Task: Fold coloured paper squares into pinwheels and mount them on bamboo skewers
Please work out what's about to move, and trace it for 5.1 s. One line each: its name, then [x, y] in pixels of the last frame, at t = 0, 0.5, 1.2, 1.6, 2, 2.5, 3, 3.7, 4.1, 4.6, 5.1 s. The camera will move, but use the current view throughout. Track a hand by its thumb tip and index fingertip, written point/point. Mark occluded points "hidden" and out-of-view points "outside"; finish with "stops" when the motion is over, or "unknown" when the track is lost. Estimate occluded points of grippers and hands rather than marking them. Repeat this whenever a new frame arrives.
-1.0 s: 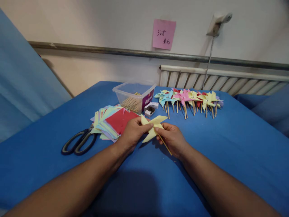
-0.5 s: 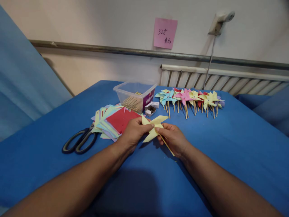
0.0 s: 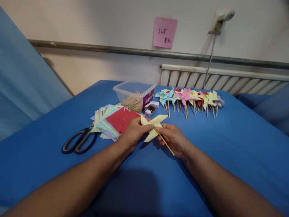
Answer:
yellow paper pinwheel on a bamboo skewer: [154, 127] [154, 127] [154, 127] [155, 124] [158, 123] [160, 127] [155, 127] [152, 124] stops
left hand: [155, 126]/[152, 125] [155, 126]/[152, 125] [154, 127]/[151, 125] [151, 119]/[153, 122] [152, 129]/[157, 112] [157, 128]/[158, 119] [156, 123]/[152, 124] [153, 120]/[151, 120] [153, 121]/[151, 119] [153, 121]/[152, 119] [153, 122]/[153, 120]
right hand: [154, 128]/[155, 130] [154, 128]/[154, 131] [154, 128]/[155, 131] [157, 125]/[156, 128] [159, 126]/[156, 127] [158, 133]/[154, 130] [154, 130]/[150, 129] [152, 131]/[153, 133] [150, 131]/[154, 133] stops

